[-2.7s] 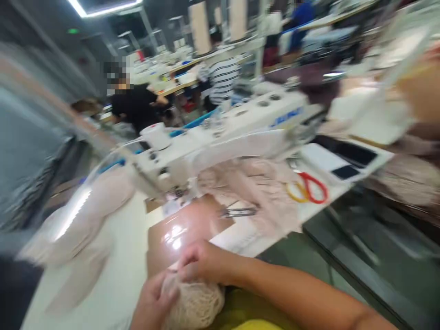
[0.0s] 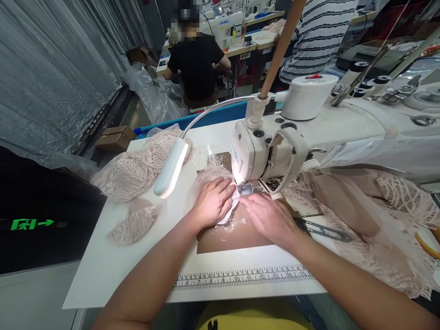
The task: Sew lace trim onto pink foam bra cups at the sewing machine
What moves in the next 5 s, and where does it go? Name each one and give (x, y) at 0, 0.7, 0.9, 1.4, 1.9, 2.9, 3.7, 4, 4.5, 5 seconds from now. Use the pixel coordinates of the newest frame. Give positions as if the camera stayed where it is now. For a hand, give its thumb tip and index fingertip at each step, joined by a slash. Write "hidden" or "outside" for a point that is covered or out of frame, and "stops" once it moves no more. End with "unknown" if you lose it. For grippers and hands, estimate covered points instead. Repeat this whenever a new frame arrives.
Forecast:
pink foam bra cup with lace: (216, 195) (192, 215) (192, 215) (191, 219) (154, 223) (149, 228) stops
pink foam bra cup with lace: (135, 223) (130, 229) (124, 275) (265, 292) (269, 308) outside (256, 319) (256, 311) (250, 326) outside
left hand: (232, 199)/(236, 187) (124, 246)/(127, 232) (116, 296)/(117, 279) (230, 319)/(225, 307) (190, 269)/(180, 235) outside outside/(237, 305) (230, 311)/(235, 302) (216, 300)/(223, 308) (222, 298)/(230, 293)
right hand: (250, 206)/(238, 198) (245, 213)/(239, 204) (242, 236)/(233, 230) (291, 291)/(267, 258) unknown

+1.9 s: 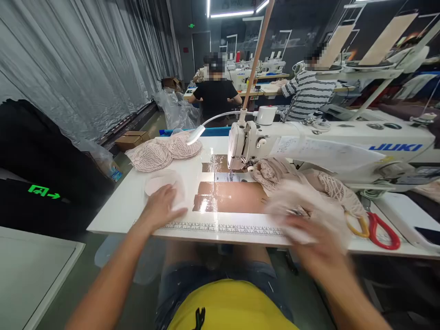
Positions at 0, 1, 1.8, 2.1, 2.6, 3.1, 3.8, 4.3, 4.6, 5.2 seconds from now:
pink foam bra cup with lace: (235, 222) (236, 235) (227, 237) (229, 234) (223, 236) (222, 241) (224, 223) (223, 234) (225, 224) (224, 218)
left hand: (189, 212)/(185, 194) (227, 260)/(239, 233) (208, 232)/(217, 229) (212, 225)/(216, 228) (205, 215)/(207, 227) (209, 215)/(213, 218) (224, 240)/(223, 232) (220, 235)/(220, 221) (220, 226)/(221, 225) (222, 203)/(221, 210)

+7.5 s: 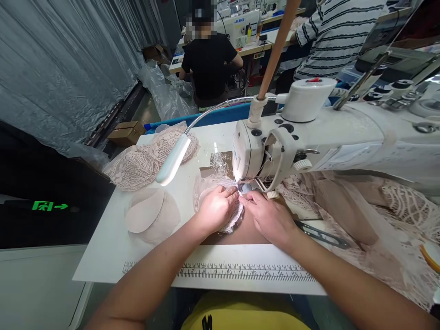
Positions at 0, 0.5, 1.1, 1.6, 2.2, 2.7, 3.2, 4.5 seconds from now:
pink foam bra cup with lace: (217, 204) (217, 197) (215, 192) (218, 237) (225, 252) (225, 247) (234, 245) (225, 227)
left hand: (236, 201)/(239, 197) (235, 198)/(241, 192) (231, 197)/(236, 185) (227, 228)/(235, 220) (234, 222)/(229, 215) (221, 198)/(206, 195) (238, 221)/(244, 211) (227, 207)/(238, 187)
right hand: (254, 206)/(240, 199) (258, 208)/(240, 199) (260, 210)/(240, 204) (249, 217)/(237, 213) (243, 229)/(240, 227) (243, 225)/(243, 226) (248, 215)/(247, 212) (247, 202)/(242, 198)

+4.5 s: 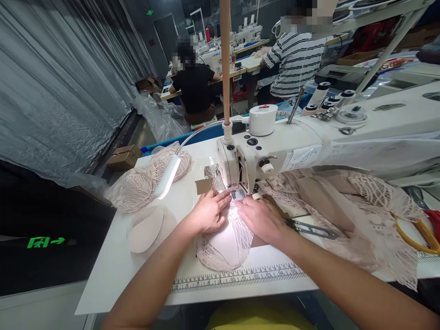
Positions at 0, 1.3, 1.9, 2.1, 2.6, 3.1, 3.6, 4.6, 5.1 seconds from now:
pink foam bra cup with lace: (224, 236) (213, 225) (211, 224) (211, 224) (212, 225) (213, 224) (211, 211) (205, 197) (205, 196)
left hand: (223, 215)/(231, 196) (226, 219)/(226, 225) (233, 235)/(242, 228) (235, 234)/(242, 227) (230, 224)/(238, 216) (229, 221)/(236, 210) (222, 212)/(232, 199) (223, 204)/(233, 196) (222, 204)/(232, 196)
right hand: (241, 209)/(236, 206) (248, 211)/(239, 212) (260, 239)/(244, 234) (259, 238)/(244, 234) (260, 231)/(245, 229) (253, 228)/(247, 231) (248, 215)/(243, 220) (246, 208)/(234, 204) (247, 208)/(235, 204)

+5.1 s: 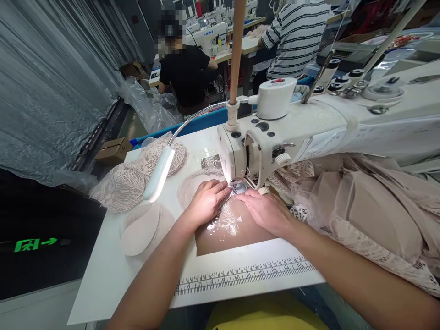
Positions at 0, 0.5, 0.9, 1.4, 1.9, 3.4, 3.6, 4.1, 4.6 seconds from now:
pink foam bra cup with lace: (203, 191) (204, 191) (208, 208) (217, 221) (216, 216) (211, 200) stops
left hand: (222, 198)/(232, 189) (222, 198)/(232, 189) (225, 203)/(223, 196) (233, 211)/(237, 203) (228, 207)/(236, 197) (228, 204)/(233, 193) (231, 212)/(236, 201) stops
right hand: (249, 201)/(235, 197) (248, 201)/(236, 197) (251, 199)/(239, 197) (249, 201)/(238, 198) (247, 201)/(237, 198) (247, 200)/(235, 195) (248, 200)/(237, 195) (247, 203)/(236, 199) (250, 209)/(237, 210)

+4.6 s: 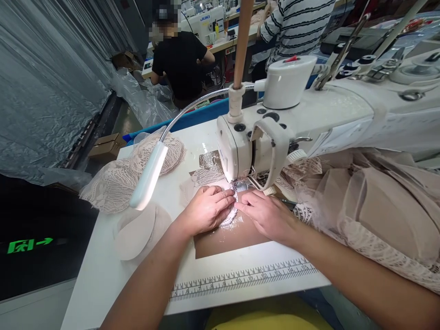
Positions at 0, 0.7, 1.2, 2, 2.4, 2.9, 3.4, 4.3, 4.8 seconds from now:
pink foam bra cup with lace: (142, 233) (142, 233) (142, 233) (142, 233) (142, 233) (142, 233) (142, 233) (154, 269) (234, 237)
pink foam bra cup with lace: (209, 198) (210, 199) (208, 200) (207, 197) (206, 196) (203, 194) (193, 188) (180, 199) (180, 199)
left hand: (231, 210)/(236, 200) (234, 219)/(234, 199) (235, 216)/(235, 212) (233, 212)/(238, 203) (233, 212)/(238, 205) (230, 201)/(235, 194) (215, 191)/(220, 181) (147, 253)/(146, 254) (220, 206)/(225, 193)
right hand: (251, 208)/(237, 209) (251, 200)/(239, 195) (241, 205)/(242, 213) (248, 202)/(235, 196) (248, 204)/(238, 204) (249, 200)/(235, 194) (249, 202)/(236, 198) (247, 205)/(236, 202) (247, 218)/(255, 227)

